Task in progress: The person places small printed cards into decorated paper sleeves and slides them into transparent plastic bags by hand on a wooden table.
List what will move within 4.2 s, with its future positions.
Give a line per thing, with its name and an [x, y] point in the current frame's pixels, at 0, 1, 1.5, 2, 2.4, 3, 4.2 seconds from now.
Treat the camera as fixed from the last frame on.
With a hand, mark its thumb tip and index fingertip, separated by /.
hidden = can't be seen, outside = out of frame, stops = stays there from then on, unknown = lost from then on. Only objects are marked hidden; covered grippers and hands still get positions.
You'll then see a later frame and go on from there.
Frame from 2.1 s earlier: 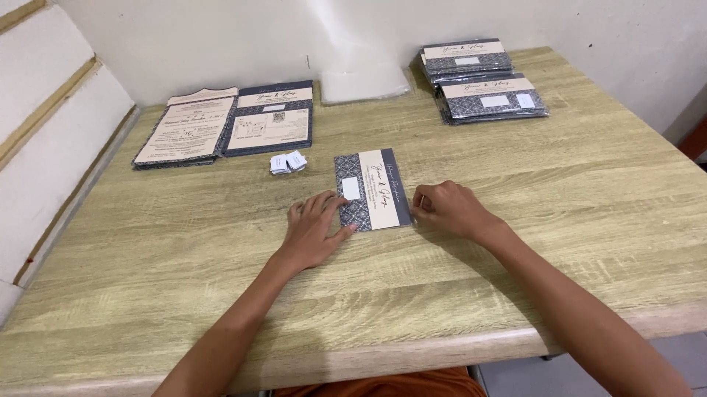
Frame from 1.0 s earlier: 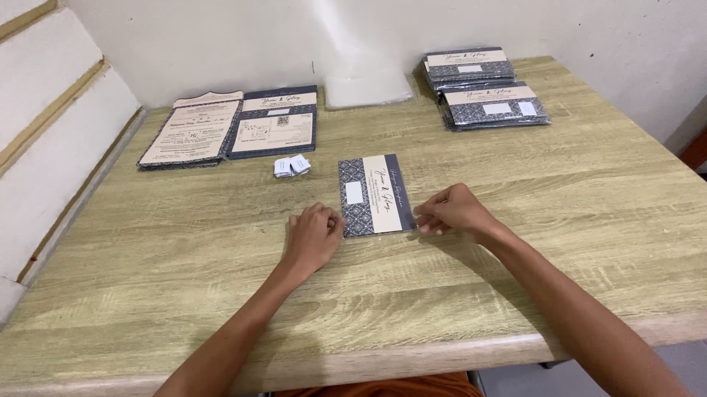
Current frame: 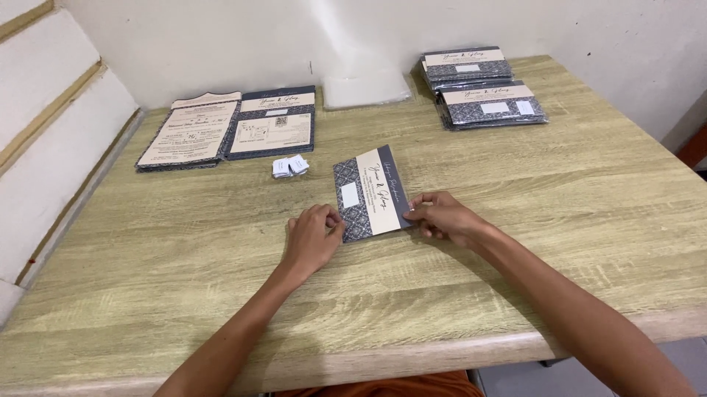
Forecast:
left hand: [343, 226]/[340, 227] [341, 217]/[335, 209] [351, 221]/[343, 220] [350, 239]/[355, 235] [354, 236]/[358, 232] [352, 234]/[355, 232] [352, 227]/[353, 228]
right hand: [407, 215]/[409, 213] [400, 212]/[406, 210] [398, 230]/[405, 208] [398, 235]/[397, 232] [397, 239]/[399, 229] [403, 230]/[404, 228] [405, 227]/[407, 226]

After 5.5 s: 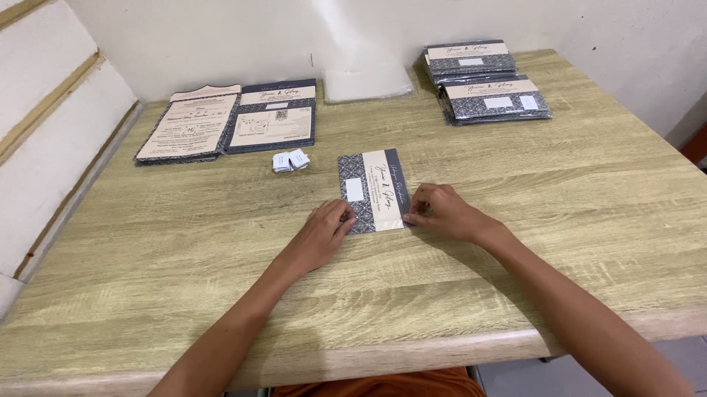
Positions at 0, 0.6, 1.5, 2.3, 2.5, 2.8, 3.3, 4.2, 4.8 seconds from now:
left hand: [352, 221]/[353, 222] [351, 220]/[352, 222] [353, 220]/[352, 221] [353, 221]/[353, 222] [353, 222]/[352, 222] [353, 221]/[352, 221] [354, 223]/[352, 223] [360, 228]/[371, 223] [369, 238]/[373, 228]
right hand: [407, 222]/[414, 219] [404, 225]/[409, 219] [411, 224]/[412, 222] [410, 214]/[415, 207] [409, 212]/[415, 198] [407, 212]/[418, 198] [406, 214]/[420, 200] [403, 205]/[399, 191] [394, 218]/[395, 198]

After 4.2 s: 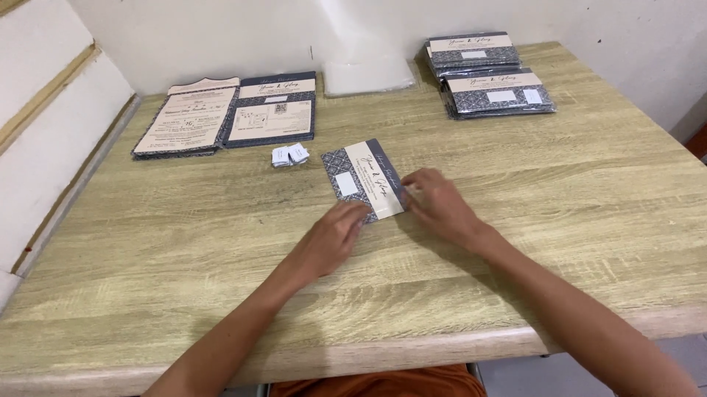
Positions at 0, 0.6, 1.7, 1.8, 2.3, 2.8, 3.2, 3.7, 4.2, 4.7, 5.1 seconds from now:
navy and cream invitation card in clear plastic bag: [366, 182] [367, 180] [391, 166] [391, 167] [383, 170] [383, 171] [379, 171] [378, 186] [383, 183] [398, 166] [387, 191]
left hand: [360, 223]/[371, 217] [369, 233]/[373, 223] [377, 244]/[374, 204] [375, 245]/[371, 200] [381, 252]/[377, 204] [377, 251]/[380, 213] [376, 250]/[379, 213] [393, 276]/[399, 238] [392, 268]/[396, 240] [349, 199]/[329, 170] [342, 191]/[341, 188]
right hand: [403, 199]/[400, 185] [394, 213]/[395, 193] [395, 220]/[396, 196] [383, 229]/[383, 192] [385, 228]/[381, 202] [387, 226]/[383, 205] [400, 213]/[409, 193] [418, 196]/[438, 184] [430, 192]/[438, 178] [445, 147]/[443, 142] [443, 150]/[437, 146]

